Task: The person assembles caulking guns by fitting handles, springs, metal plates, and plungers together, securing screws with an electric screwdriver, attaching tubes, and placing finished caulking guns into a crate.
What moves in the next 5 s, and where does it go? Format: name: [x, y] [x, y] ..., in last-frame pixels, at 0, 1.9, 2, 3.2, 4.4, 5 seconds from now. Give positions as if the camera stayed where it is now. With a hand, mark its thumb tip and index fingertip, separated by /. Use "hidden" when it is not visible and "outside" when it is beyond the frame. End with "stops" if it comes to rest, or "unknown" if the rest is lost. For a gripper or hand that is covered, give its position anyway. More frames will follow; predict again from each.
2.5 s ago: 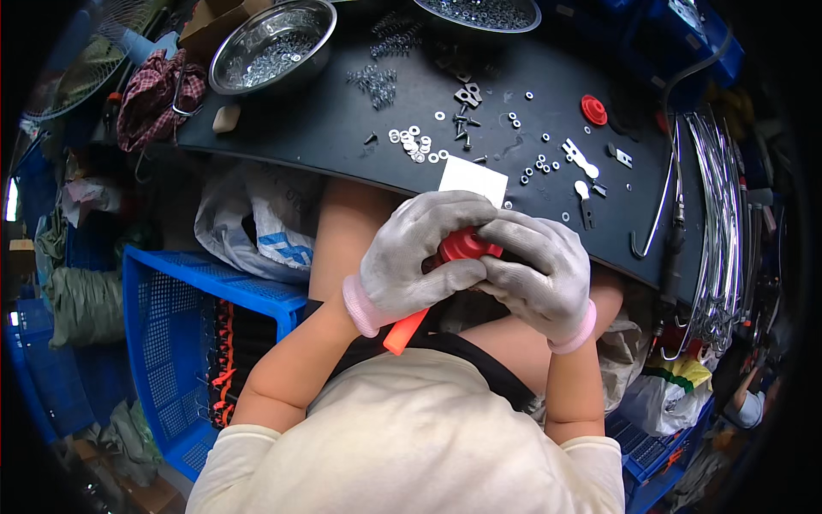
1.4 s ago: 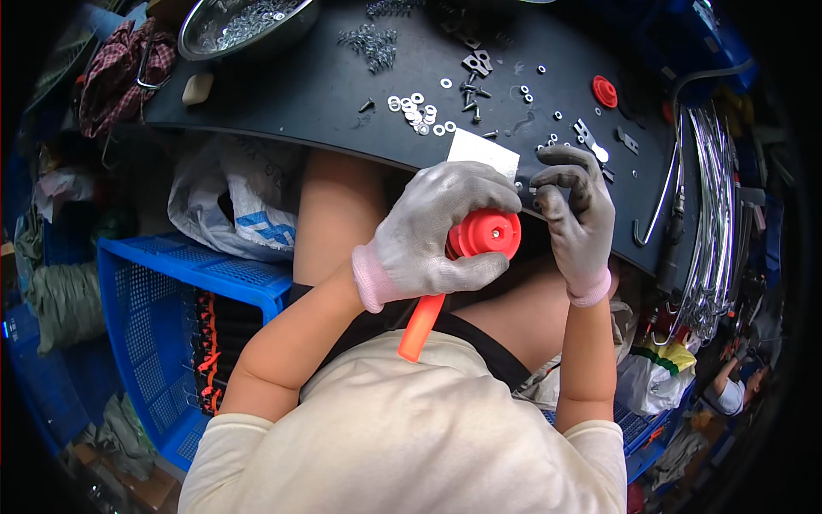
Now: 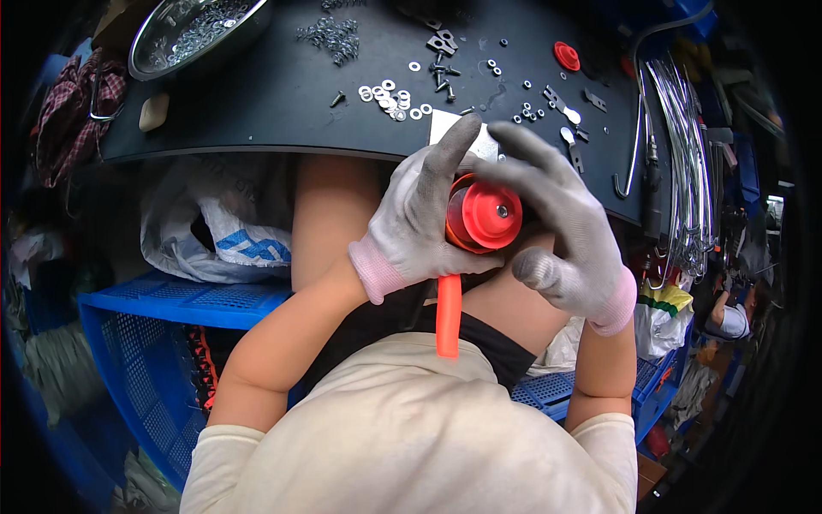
caulking gun handle with orange collar and plunger rod: [469, 225] [691, 397] [735, 363] [583, 332] [482, 333] [476, 319]
black caulking gun tube: hidden hidden hidden hidden [687, 368] [699, 383]
left hand: [495, 260]/[476, 119] [464, 289]/[422, 309] [475, 326]/[439, 341] [558, 387]/[508, 374] [430, 377]/[398, 375] [427, 350]/[413, 334]
right hand: [503, 255]/[533, 187] [692, 389]/[706, 384] [731, 362]/[745, 334] [571, 393]/[610, 391] [692, 444]/[698, 421] [635, 429]/[671, 323]

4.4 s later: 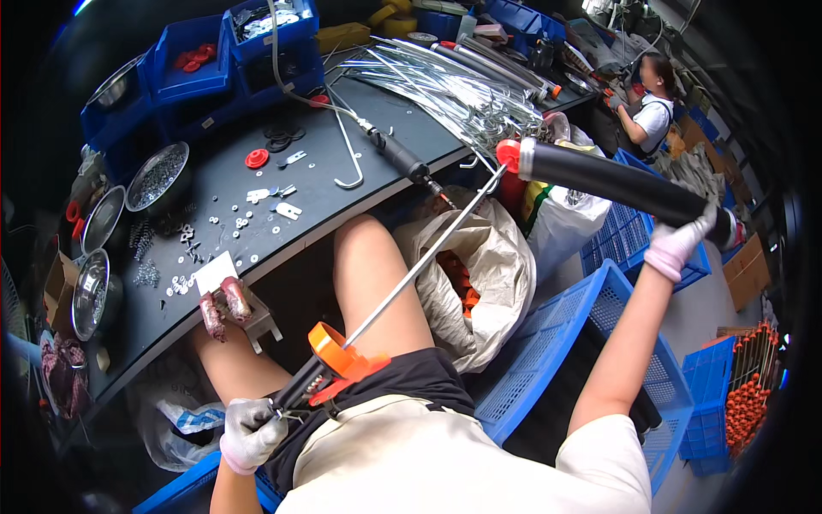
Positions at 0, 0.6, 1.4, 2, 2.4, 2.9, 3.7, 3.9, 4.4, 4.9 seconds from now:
caulking gun handle with orange collar and plunger rod: [315, 373] [258, 362] [278, 327] [198, 424] [199, 451] [198, 436] [155, 429] [167, 427] [191, 424] [173, 483]
black caulking gun tube: [623, 184] [344, 214] [397, 225] [247, 227] [212, 248] [245, 258] [310, 355] [315, 362] [289, 378] [212, 409]
orange end cap: hidden hidden hidden hidden hidden [418, 297] [436, 274] [437, 290] [450, 298] [344, 262]
left hand: [285, 423]/[276, 436] [233, 395]/[239, 395] [334, 336]/[257, 206] [206, 401]/[151, 372] [203, 431]/[156, 409] [206, 421]/[165, 390] [182, 445]/[170, 398] [194, 447]/[182, 401] [217, 435]/[197, 379] [189, 481]/[156, 455]
right hand: [715, 206]/[693, 189] [333, 334]/[282, 234] [301, 326]/[292, 240] [464, 280]/[464, 276] [467, 286]/[465, 274] [419, 288]/[421, 271] [434, 329]/[421, 298] [436, 269]/[404, 268] [430, 250]/[412, 271] [284, 230]/[289, 252]

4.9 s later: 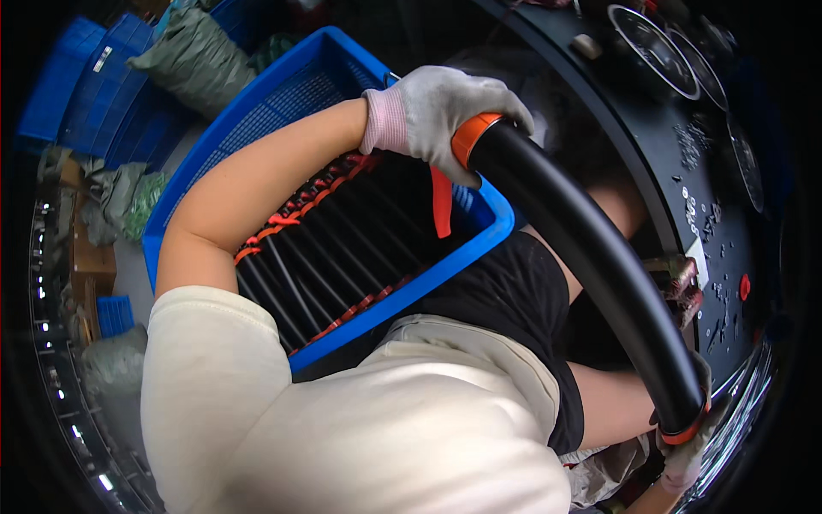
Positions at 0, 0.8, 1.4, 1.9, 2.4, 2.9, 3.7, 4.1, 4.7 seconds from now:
caulking gun handle with orange collar and plunger rod: [465, 141] [268, 219] [259, 226] [283, 209] hidden hidden hidden hidden hidden
black caulking gun tube: [604, 263] [329, 269] [312, 288] [319, 266] hidden hidden hidden hidden hidden
orange end cap: [685, 429] [381, 315] [340, 328] [347, 310] hidden hidden hidden hidden hidden
black gun handle with orange trigger: hidden hidden hidden hidden hidden hidden [619, 205] [585, 184] [570, 178]
left hand: [472, 170]/[518, 129] [285, 223]/[289, 233] [291, 247]/[262, 248] [309, 207]/[291, 194] [491, 175]/[495, 175] [487, 170]/[490, 169] [605, 177]/[613, 186] [547, 152]/[591, 170] [533, 147]/[576, 171]
right hand: [725, 397]/[698, 359] [391, 309]/[354, 269] [548, 185]/[531, 152] [610, 266]/[601, 235] [572, 283]/[578, 265] [564, 278]/[572, 260] [617, 265]/[605, 234] [698, 166]/[707, 177] [672, 121]/[677, 115]

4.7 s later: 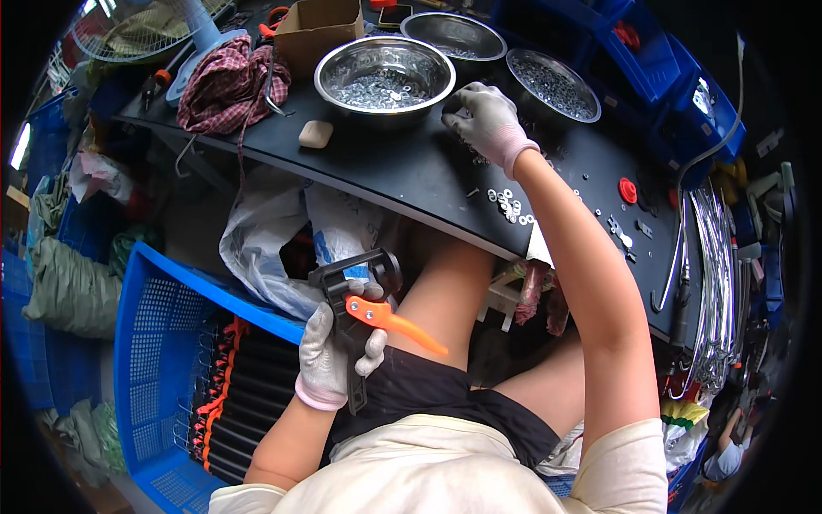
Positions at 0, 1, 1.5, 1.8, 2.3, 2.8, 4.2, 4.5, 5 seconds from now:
black gun handle with orange trigger: [356, 298] [376, 308] [380, 307] [379, 127] [484, 77] [477, 88] [484, 86] [478, 138] [574, 304]
steel coil spring: hidden hidden hidden [504, 115] [516, 128] hidden hidden [581, 166] [572, 344]
left hand: [305, 302]/[358, 284] [346, 302]/[384, 292] [359, 305]/[385, 290] [413, 193]/[401, 180] [505, 128]/[502, 117] [483, 124]/[477, 119] [485, 130]/[487, 120] [492, 176]/[480, 130] [554, 345]/[576, 295]
right hand: [450, 119]/[454, 106] [477, 108]/[481, 103] [491, 101]/[493, 103] [526, 101]/[513, 106] [534, 118]/[522, 122] [508, 144]/[508, 130] [523, 135]/[528, 116] [572, 160]/[556, 171] [565, 367]/[537, 362]

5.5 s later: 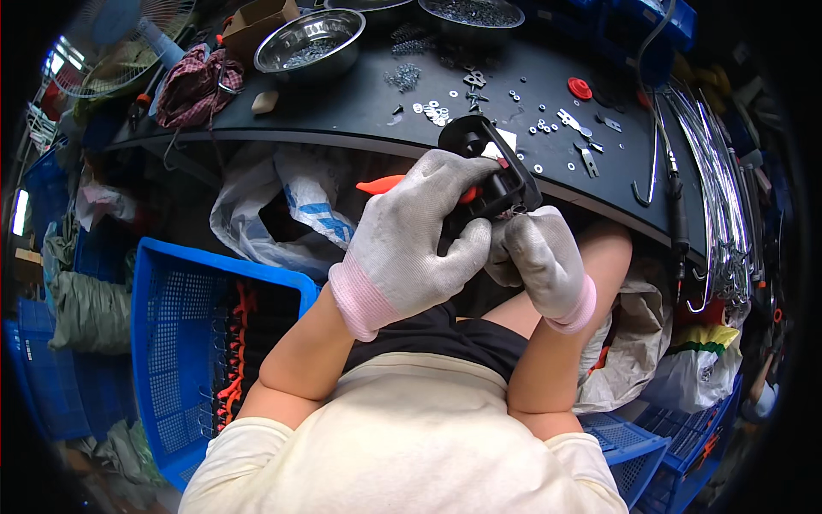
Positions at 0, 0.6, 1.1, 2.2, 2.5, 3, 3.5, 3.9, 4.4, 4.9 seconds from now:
black gun handle with orange trigger: [485, 176] [479, 177] [479, 168] [481, 162] [484, 176] [476, 179] [444, 172] [431, 162] [429, 163] [420, 156]
steel coil spring: [512, 212] [512, 211] [512, 210] [502, 208] [510, 227] [497, 217] [463, 204] [454, 197] [448, 199] hidden
forked metal release plate: [587, 158] [587, 158] [587, 158] [574, 183] [554, 209] [537, 215] [554, 269] [487, 246] [459, 238] [443, 175]
left hand: [466, 229]/[486, 170] [472, 222]/[481, 173] [488, 216]/[483, 161] [479, 215]/[475, 166] [486, 229]/[481, 178] [460, 224]/[471, 180] [445, 211]/[446, 183] [436, 204]/[436, 175] [431, 205]/[432, 168] [447, 222]/[432, 159]
right hand: [505, 228]/[504, 268] [503, 239]/[499, 255] [508, 218]/[495, 224] [567, 200]/[571, 186] [512, 222]/[531, 214] [495, 227]/[511, 213] [528, 276]/[546, 226] [485, 258]/[496, 189] [451, 228]/[476, 145] [434, 183]/[484, 111]

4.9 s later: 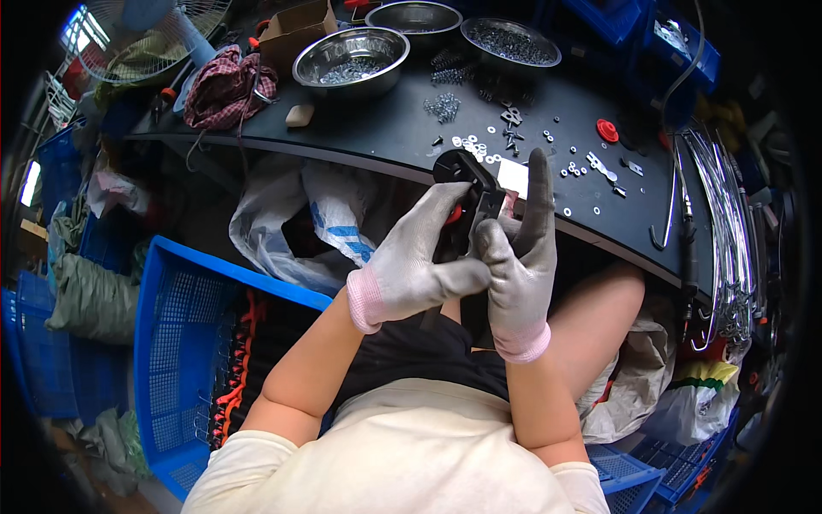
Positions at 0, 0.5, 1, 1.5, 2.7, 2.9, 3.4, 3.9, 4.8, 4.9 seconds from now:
black gun handle with orange trigger: [465, 199] [382, 228] [362, 223] [367, 200] [531, 210] [479, 211] [487, 214] [484, 197] [445, 174] [491, 158]
forked metal release plate: [485, 221] [387, 246] [363, 242] [378, 216] [526, 256] [487, 254] [498, 262] [487, 241] [460, 217] [500, 201]
hooked steel plunger rod: hidden hidden hidden hidden hidden hidden hidden hidden [714, 279] [709, 298]
left hand: [487, 268]/[473, 200] [397, 273]/[390, 226] [382, 268]/[376, 227] [395, 244]/[368, 190] [500, 258]/[544, 188] [474, 266]/[501, 201] [477, 283]/[495, 217] [471, 249]/[475, 189] [454, 234]/[454, 161] [494, 220]/[498, 143]
right hand: [480, 229]/[528, 159] [521, 103]/[534, 104] [520, 110]/[543, 115] [529, 124]/[525, 110] [657, 182]/[648, 142] [729, 189]/[721, 131] unknown

